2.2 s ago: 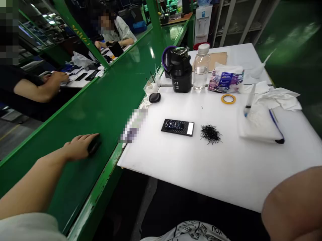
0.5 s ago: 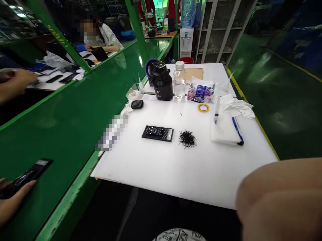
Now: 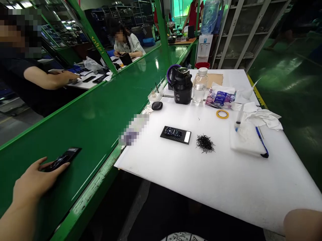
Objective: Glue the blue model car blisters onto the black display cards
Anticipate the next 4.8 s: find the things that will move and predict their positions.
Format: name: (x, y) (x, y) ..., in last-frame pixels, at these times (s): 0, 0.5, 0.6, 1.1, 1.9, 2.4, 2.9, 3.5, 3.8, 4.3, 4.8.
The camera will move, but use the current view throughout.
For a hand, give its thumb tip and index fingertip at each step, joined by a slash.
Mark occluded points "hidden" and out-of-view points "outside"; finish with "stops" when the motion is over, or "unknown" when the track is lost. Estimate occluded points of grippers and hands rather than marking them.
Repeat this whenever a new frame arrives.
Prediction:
black display card with blue model car: hidden (156, 144) (183, 134) (211, 128) (220, 136) (221, 138) (220, 138) (219, 138) (217, 138) (217, 138) (215, 135)
clear glue syringe: (240, 116) (240, 116) (240, 116) (263, 103) (282, 111) (276, 123) (270, 123) (267, 123) (267, 122) (268, 122) (285, 105)

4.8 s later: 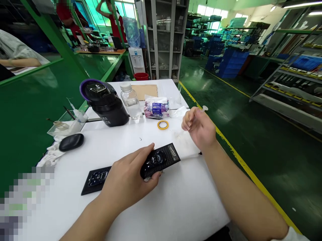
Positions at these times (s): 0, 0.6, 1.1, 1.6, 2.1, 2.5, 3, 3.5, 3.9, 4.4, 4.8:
black display card with blue model car: (158, 160) (122, 227) (105, 215) (105, 194) (97, 192) stops
clear glue syringe: (195, 116) (189, 124) (182, 124) stops
tiny thin black strip: hidden hidden hidden hidden (154, 159) (152, 147) (149, 153) (141, 144) (145, 149) (147, 149) (147, 154)
left hand: (154, 169)/(154, 145) outside/(129, 201) (92, 228)/(104, 193) (102, 206)/(99, 158) (143, 157)/(149, 148) (149, 159)/(150, 150) (150, 154)/(151, 154) (140, 146)/(143, 147) (144, 147)/(146, 148) (146, 151)/(146, 152) (145, 153)/(144, 159)
right hand: (195, 110)/(191, 124) (187, 112)/(187, 120) (176, 123)/(186, 112) (159, 160)/(156, 162) (157, 157)/(157, 161) (152, 150)/(155, 152) (148, 155)/(153, 156) (147, 150)/(147, 154) (144, 152)/(147, 156) (149, 154)/(151, 157) (150, 155)/(152, 160)

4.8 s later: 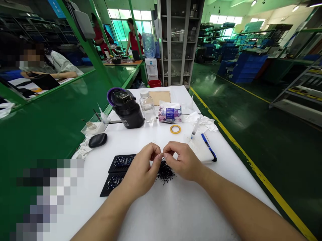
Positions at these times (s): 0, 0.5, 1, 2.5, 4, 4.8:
black display card with blue model car: (119, 185) (119, 185) (119, 185) (118, 192) (101, 210) (101, 211)
tiny thin black strip: (163, 155) (164, 155) (164, 152) (85, 229) hidden hidden
left hand: (161, 153)/(159, 159) (163, 153)/(161, 162) (160, 155)/(161, 154) (77, 231)/(83, 231) (101, 207)/(101, 198) (102, 203)/(98, 191)
right hand: (165, 156)/(167, 160) (166, 157)/(168, 163) (168, 153)/(169, 156) (141, 201)/(141, 185) (118, 228)/(108, 208) (120, 228)/(110, 207)

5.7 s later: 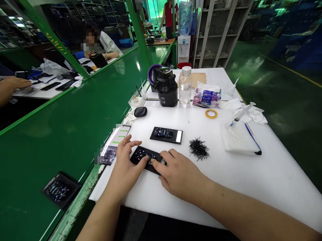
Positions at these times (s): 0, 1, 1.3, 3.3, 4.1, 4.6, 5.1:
black display card with blue model car: (148, 160) (148, 160) (141, 164) hidden hidden hidden hidden
black display card with blue model car: (61, 189) (61, 189) (61, 189) (244, 123) (216, 113) (215, 143) (214, 189)
clear glue syringe: (241, 114) (241, 114) (241, 114) (228, 108) (288, 98) (248, 119) (262, 119)
left hand: (147, 156)/(141, 144) (143, 162)/(147, 147) (140, 173)/(142, 148) (206, 134)/(203, 115) (200, 129)/(189, 106) unknown
right hand: (161, 175)/(152, 161) (161, 177)/(153, 162) (168, 176)/(157, 162) (223, 112)/(220, 104) (297, 86)/(280, 107) (236, 107)/(245, 117) (251, 104)/(256, 116)

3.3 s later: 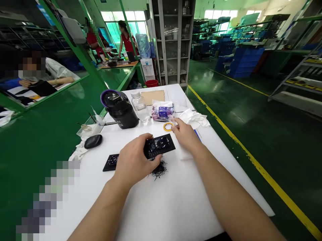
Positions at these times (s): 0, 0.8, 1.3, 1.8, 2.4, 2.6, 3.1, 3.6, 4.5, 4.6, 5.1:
black display card with blue model car: (158, 145) (143, 142) (128, 178) (112, 215) (127, 190) (151, 158) (168, 155) (164, 157) (165, 157) stops
clear glue syringe: (175, 123) (193, 115) (187, 131) (196, 129) (182, 135) (188, 129) (197, 129) (191, 132) (189, 134) (188, 134) (178, 138)
left hand: (157, 153)/(152, 135) (148, 150)/(134, 131) unknown
right hand: (173, 127)/(170, 120) (196, 106)/(197, 120) (178, 122)/(187, 128) (187, 118)/(195, 126) (173, 131)/(182, 133) (177, 123)/(188, 132) (220, 107)/(199, 139) (200, 110)/(196, 139) (187, 116)/(195, 141) (188, 116)/(195, 141) (183, 131)/(180, 146)

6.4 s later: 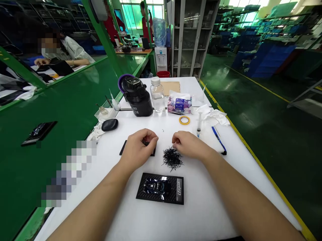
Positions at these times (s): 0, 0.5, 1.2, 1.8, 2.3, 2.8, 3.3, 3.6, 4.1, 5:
tiny thin black strip: (173, 144) (170, 142) (164, 141) (165, 142) (165, 147) (164, 146) (166, 145) (166, 143) (165, 146) hidden
left hand: (157, 137)/(156, 140) (165, 145)/(165, 143) (162, 142)/(162, 145) (160, 144)/(161, 146) (161, 147)/(161, 150) (164, 145)/(161, 150) (164, 143)/(162, 150) (164, 143)/(161, 147) (162, 147)/(164, 148) (134, 147)/(137, 148)
right hand: (176, 144)/(174, 146) (176, 142)/(173, 144) (166, 141)/(169, 142) (170, 144)/(169, 144) (168, 148)/(167, 151) (170, 147)/(167, 152) (169, 146)/(168, 151) (167, 144)/(170, 148) (167, 147)/(168, 149) (147, 162)/(143, 149)

